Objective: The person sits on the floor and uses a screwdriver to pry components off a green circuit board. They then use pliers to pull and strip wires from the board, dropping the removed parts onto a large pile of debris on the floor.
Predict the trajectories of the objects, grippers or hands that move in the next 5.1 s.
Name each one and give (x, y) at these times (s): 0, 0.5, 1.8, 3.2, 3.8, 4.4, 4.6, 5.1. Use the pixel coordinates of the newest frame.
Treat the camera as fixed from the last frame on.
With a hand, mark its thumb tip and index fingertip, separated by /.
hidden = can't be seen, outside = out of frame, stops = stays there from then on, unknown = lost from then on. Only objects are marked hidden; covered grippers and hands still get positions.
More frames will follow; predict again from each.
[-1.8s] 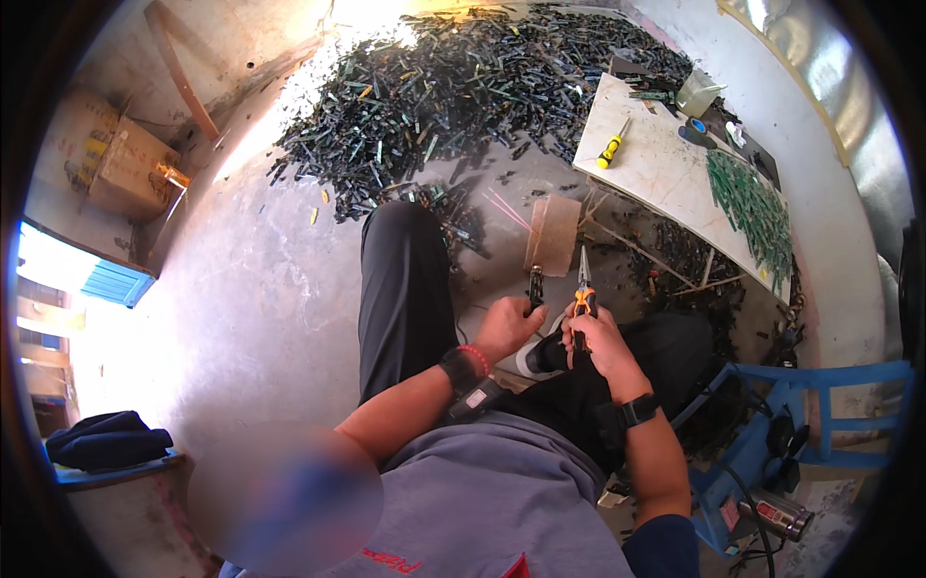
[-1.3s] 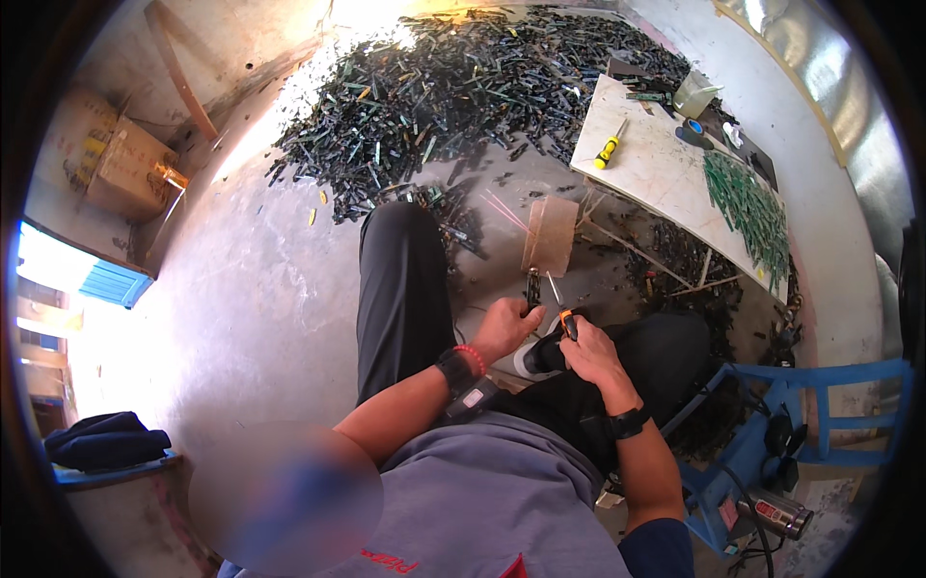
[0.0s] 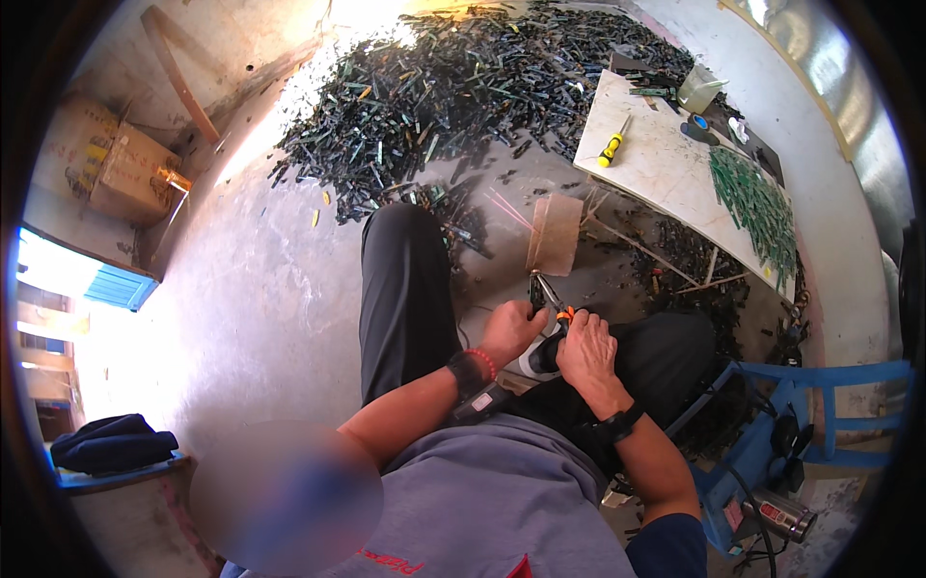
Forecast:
orange and black needle-nose pliers: (564, 315) (560, 319) (564, 321) (570, 305) (590, 296) (596, 276) (606, 273) (595, 280)
narrow dark circuit board strip: (535, 293) (535, 296) (537, 297) (532, 299) (536, 295) (564, 313) (558, 314) (556, 318)
left hand: (547, 312)/(528, 323) (546, 313)/(525, 326) (547, 316)/(528, 327) (539, 313)/(522, 326) (547, 309)/(535, 325) (562, 327)/(548, 346) (547, 304)/(541, 334) (544, 298)/(552, 333)
right hand: (573, 336)/(583, 320) (562, 344)/(572, 329) (564, 346)/(579, 333) (588, 316)/(590, 301) (580, 311)/(574, 311) (579, 286)/(578, 285) (586, 283)/(585, 281) (576, 294)/(575, 287)

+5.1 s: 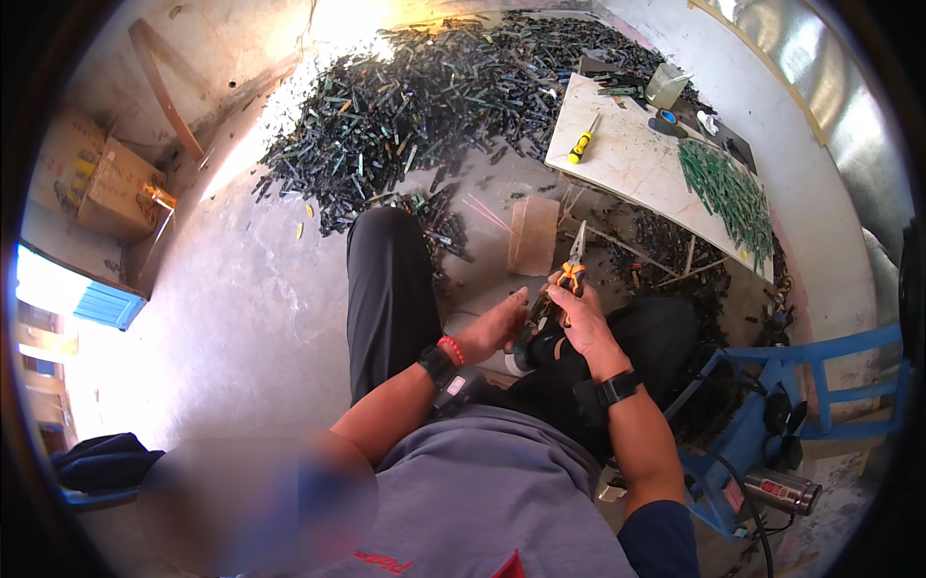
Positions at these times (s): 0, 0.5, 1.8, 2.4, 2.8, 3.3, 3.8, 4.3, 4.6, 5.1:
orange and black needle-nose pliers: (572, 272) (572, 269) (535, 317) (528, 318) (530, 316) (536, 321) (547, 315) (539, 325) stops
narrow dark circuit board strip: (537, 311) (527, 314) (508, 294) stops
left hand: (524, 292)/(534, 326) (522, 292)/(530, 322) (504, 275)/(513, 301) (509, 295)/(514, 292) (513, 328)/(505, 281) (505, 280)/(511, 310) stops
right hand: (554, 286)/(553, 280) (549, 289)/(551, 277) (539, 336)/(516, 339) (529, 335)/(508, 336) (532, 330)/(512, 337) (533, 336)/(525, 348) (551, 332)/(562, 328) (538, 345)/(525, 351) (541, 341)/(525, 350) (546, 330)/(529, 345)

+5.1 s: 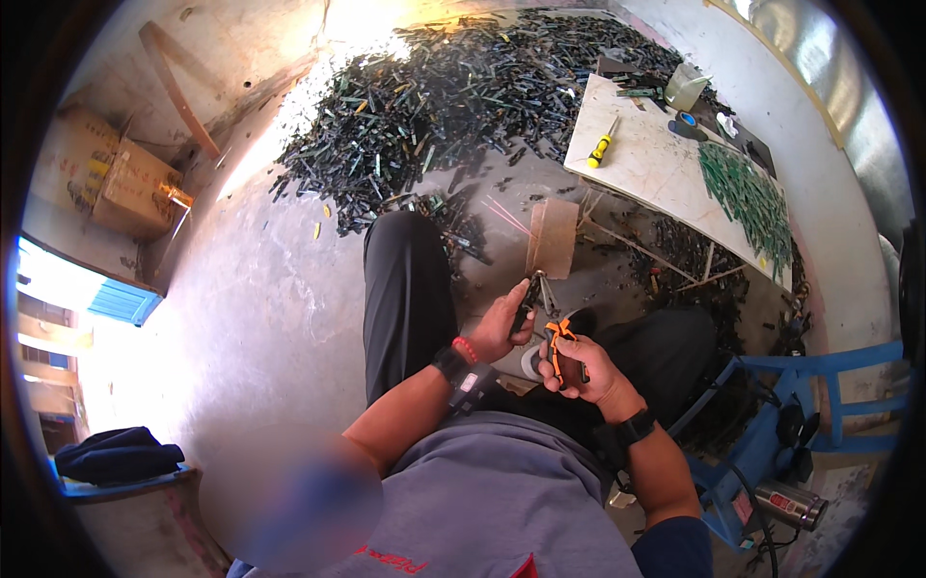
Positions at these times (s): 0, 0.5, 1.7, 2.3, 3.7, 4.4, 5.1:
left hand: (524, 282)/(528, 313) (521, 280)/(526, 312) (525, 293)/(529, 309) (527, 280)/(530, 316) (528, 285)/(528, 317) (531, 304)/(533, 306) (528, 300)/(529, 309)

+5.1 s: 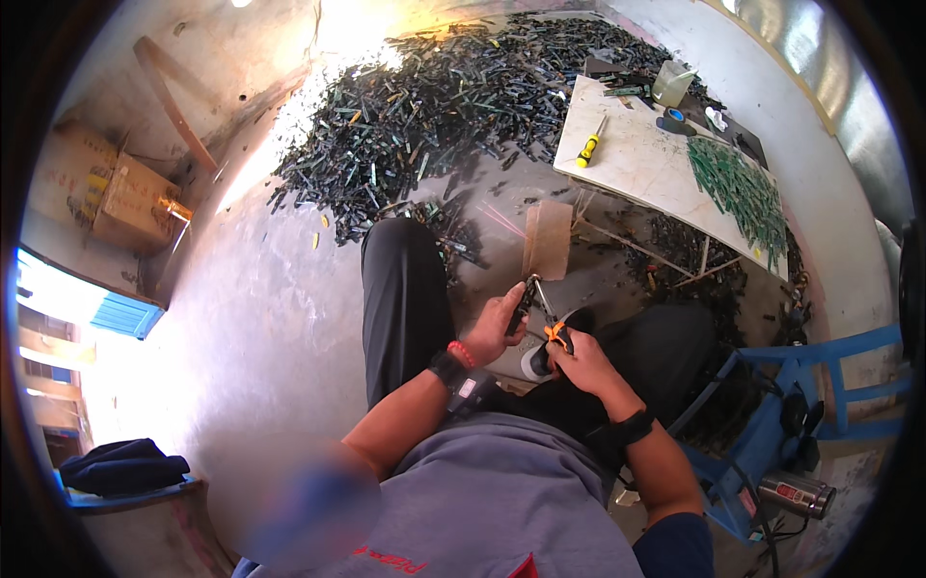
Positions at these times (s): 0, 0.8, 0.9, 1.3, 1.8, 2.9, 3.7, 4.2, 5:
right hand: (551, 345)/(557, 348) (558, 346)/(540, 356) (560, 343)/(540, 355) (559, 332)/(538, 349) (555, 336)/(538, 349) (549, 349)/(552, 360) (556, 345)/(538, 358) (566, 330)/(539, 349) (545, 349)/(544, 353)

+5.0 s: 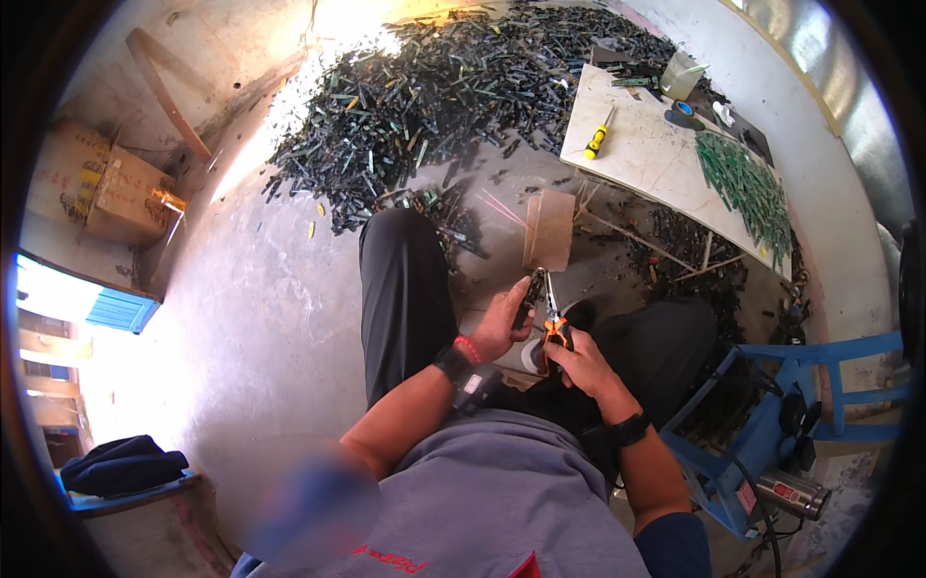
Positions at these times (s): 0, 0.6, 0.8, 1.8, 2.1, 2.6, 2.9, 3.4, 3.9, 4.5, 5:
right hand: (548, 346)/(546, 349) (556, 342)/(567, 332) (557, 342)/(569, 334) (544, 344)/(552, 344) (545, 339)/(538, 341) (550, 342)/(552, 338) (549, 345)/(560, 335) (544, 344)/(558, 341) (539, 343)/(536, 350) (542, 348)/(539, 348) (545, 348)/(552, 343)

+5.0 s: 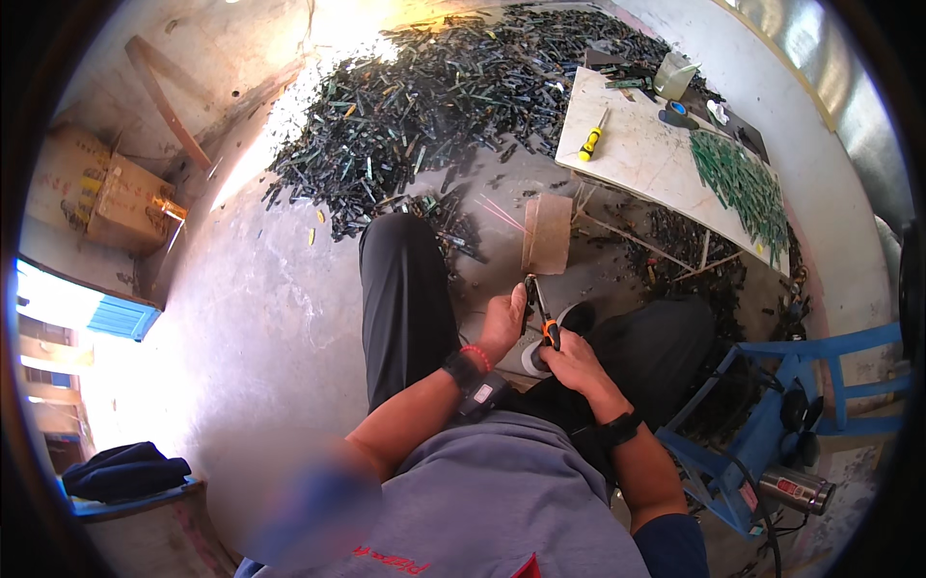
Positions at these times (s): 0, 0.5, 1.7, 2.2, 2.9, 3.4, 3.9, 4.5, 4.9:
orange and black needle-nose pliers: (548, 327) (548, 326) (562, 313) (551, 321) stops
right hand: (545, 350)/(552, 345) (542, 352)/(547, 345) (558, 338)/(558, 327) (550, 347)/(558, 332) (551, 346)/(563, 334) (547, 348)/(559, 335) (542, 349)/(542, 342) (542, 348)/(538, 339) (544, 347)/(553, 327)

